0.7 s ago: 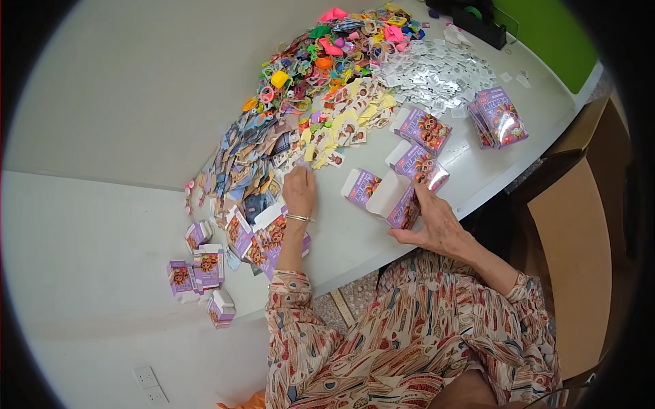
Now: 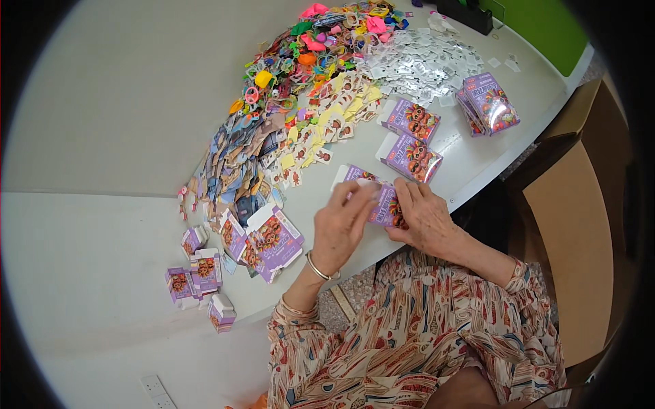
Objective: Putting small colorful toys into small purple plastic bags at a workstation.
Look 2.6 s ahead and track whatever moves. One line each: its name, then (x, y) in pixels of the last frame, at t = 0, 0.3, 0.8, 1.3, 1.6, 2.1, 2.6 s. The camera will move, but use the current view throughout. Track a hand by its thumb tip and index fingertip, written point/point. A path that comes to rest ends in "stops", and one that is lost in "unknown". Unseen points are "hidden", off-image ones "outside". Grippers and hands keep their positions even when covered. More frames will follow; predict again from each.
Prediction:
open purple printed box: (392, 207) (390, 203) (396, 187) (425, 179) (439, 171) (442, 158) (453, 159)
small cartoon figure sticker: (323, 155) (325, 155) (359, 157) hidden hidden hidden hidden
bunch of small silver-white labels: hidden hidden hidden hidden hidden (375, 68) (366, 151)
left hand: (363, 202)/(367, 189) (324, 157)/(314, 152) (349, 157)/(346, 156) (387, 79)/(383, 77) (385, 75)/(376, 71) (372, 71)/(372, 80) (351, 151)/(352, 155)
right hand: (395, 232)/(400, 180) (397, 230)/(408, 178) (404, 220)/(422, 166) (428, 207)/(453, 164) (437, 203)/(464, 166) (438, 189)/(465, 157) (450, 187)/(476, 149)

